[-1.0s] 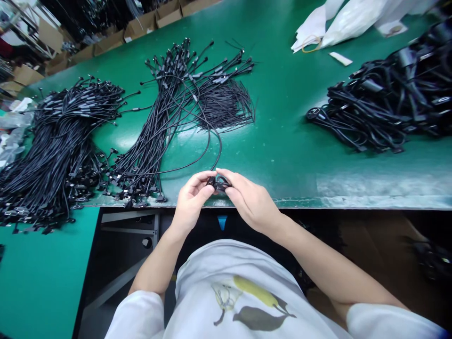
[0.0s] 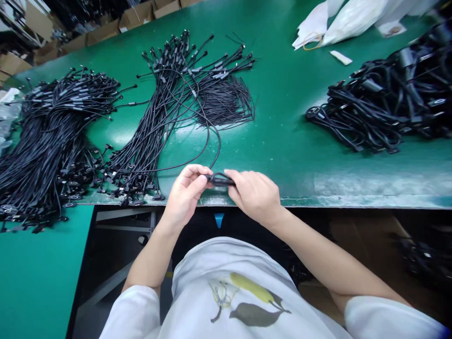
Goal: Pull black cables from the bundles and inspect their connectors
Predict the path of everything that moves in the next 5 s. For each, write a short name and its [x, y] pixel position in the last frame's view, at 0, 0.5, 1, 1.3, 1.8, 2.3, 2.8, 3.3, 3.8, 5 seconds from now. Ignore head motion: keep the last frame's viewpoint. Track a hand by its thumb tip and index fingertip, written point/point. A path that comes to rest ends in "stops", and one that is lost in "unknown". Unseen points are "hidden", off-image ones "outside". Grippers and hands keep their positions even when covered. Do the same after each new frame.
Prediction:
black cable with connectors: [221, 180] [226, 194] [204, 191] [213, 199] [210, 193] [219, 195] [221, 199] [227, 184] [263, 180] hidden
black cable with connectors: [220, 141] [220, 141] [220, 141] [220, 141] [220, 141] [220, 141] [220, 141] [220, 141] [220, 141] [205, 145]
left hand: [207, 176]/[205, 173] [212, 184]/[222, 174] [189, 159]/[205, 170] [192, 164]/[225, 179] [217, 183]/[224, 186] [225, 187]/[229, 186] [228, 196]/[232, 197] [222, 185]/[222, 204] [244, 199]/[250, 193] [133, 164]/[139, 160]
right hand: [229, 184]/[223, 174] [222, 199]/[217, 206] [210, 192]/[214, 192] [199, 178]/[211, 166] [222, 174]/[211, 168] [219, 170]/[234, 175] [221, 168]/[219, 180] [238, 157]/[229, 164] [266, 170]/[263, 181] [206, 150]/[203, 152]

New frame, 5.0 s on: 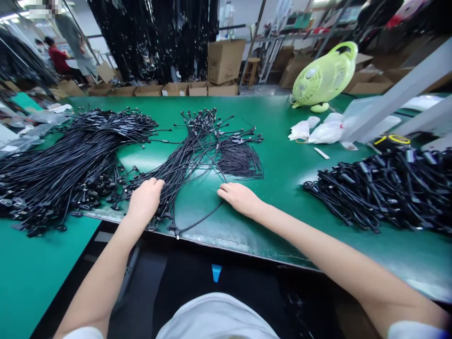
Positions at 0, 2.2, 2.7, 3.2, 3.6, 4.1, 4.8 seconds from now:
black cable with connectors: [225, 188] [238, 231] [233, 184] [241, 180] [231, 188] [241, 212] [255, 233]
left hand: [162, 188]/[165, 186] [223, 236]/[233, 233] [179, 191]/[191, 190] [190, 191]/[201, 191] [209, 199]/[218, 201] [232, 209]/[241, 225] [240, 224]/[242, 249]
right hand: [226, 193]/[221, 193] [262, 239]/[263, 242] [294, 233]/[276, 227] [309, 218]/[287, 207] [269, 238]/[265, 243] [251, 207]/[246, 215] [271, 212]/[261, 231]

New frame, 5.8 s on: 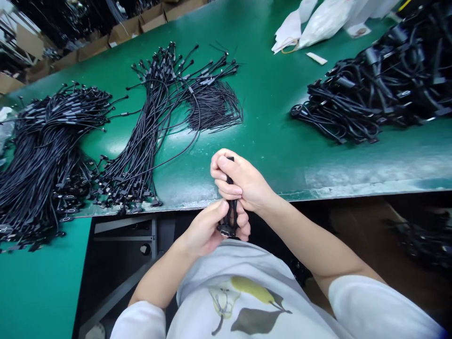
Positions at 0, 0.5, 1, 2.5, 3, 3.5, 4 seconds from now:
black cable with connectors: [231, 200] [233, 186] [219, 185] [185, 171] [184, 181] [187, 178] [208, 164]
left hand: [230, 199]/[240, 211] [232, 189]/[239, 201] [219, 188]/[222, 198] [183, 170]/[191, 182] [184, 182]/[192, 192] [186, 177]/[195, 176] [200, 179]/[209, 167]
right hand: [216, 157]/[218, 167] [239, 127]/[228, 153] [224, 179]/[218, 178] [218, 112]/[218, 113] [220, 115]/[219, 117] [213, 132]/[213, 135] [201, 185]/[199, 183]

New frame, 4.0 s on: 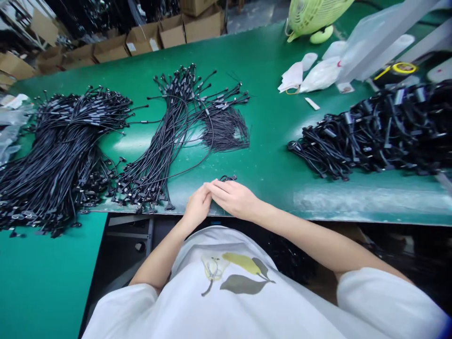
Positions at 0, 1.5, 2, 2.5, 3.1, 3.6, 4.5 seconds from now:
black cable with connectors: [221, 182] hidden hidden [215, 186] [236, 192] [324, 141] hidden
black cable with connectors: [213, 139] [213, 139] [213, 139] [213, 139] [213, 139] [213, 139] [203, 185]

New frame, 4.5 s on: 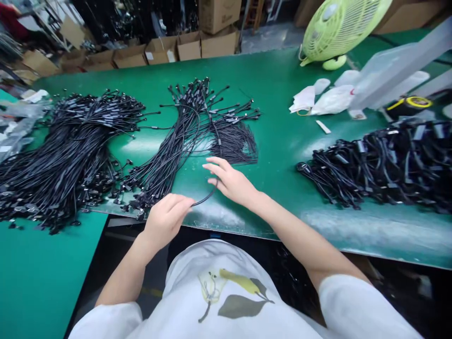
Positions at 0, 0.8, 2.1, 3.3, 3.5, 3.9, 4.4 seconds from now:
black cable with connectors: [208, 196] [194, 200] [214, 191] [234, 217] [233, 210] [223, 218] [225, 222]
left hand: [186, 205]/[194, 200] [183, 211]/[194, 204] [202, 189]/[211, 202] [237, 216]/[241, 225] [234, 212]/[231, 219] [227, 217]/[222, 227] [232, 216]/[230, 226]
right hand: [217, 174]/[209, 166] [211, 202]/[214, 197] [225, 177]/[226, 190] [230, 179]/[225, 184] [232, 179]/[227, 184] [228, 215]/[227, 215] [230, 219]/[233, 218]

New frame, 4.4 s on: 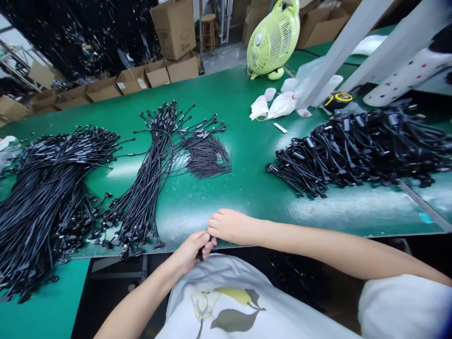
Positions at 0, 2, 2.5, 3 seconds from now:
black cable with connectors: [207, 242] hidden [205, 192] [202, 234]

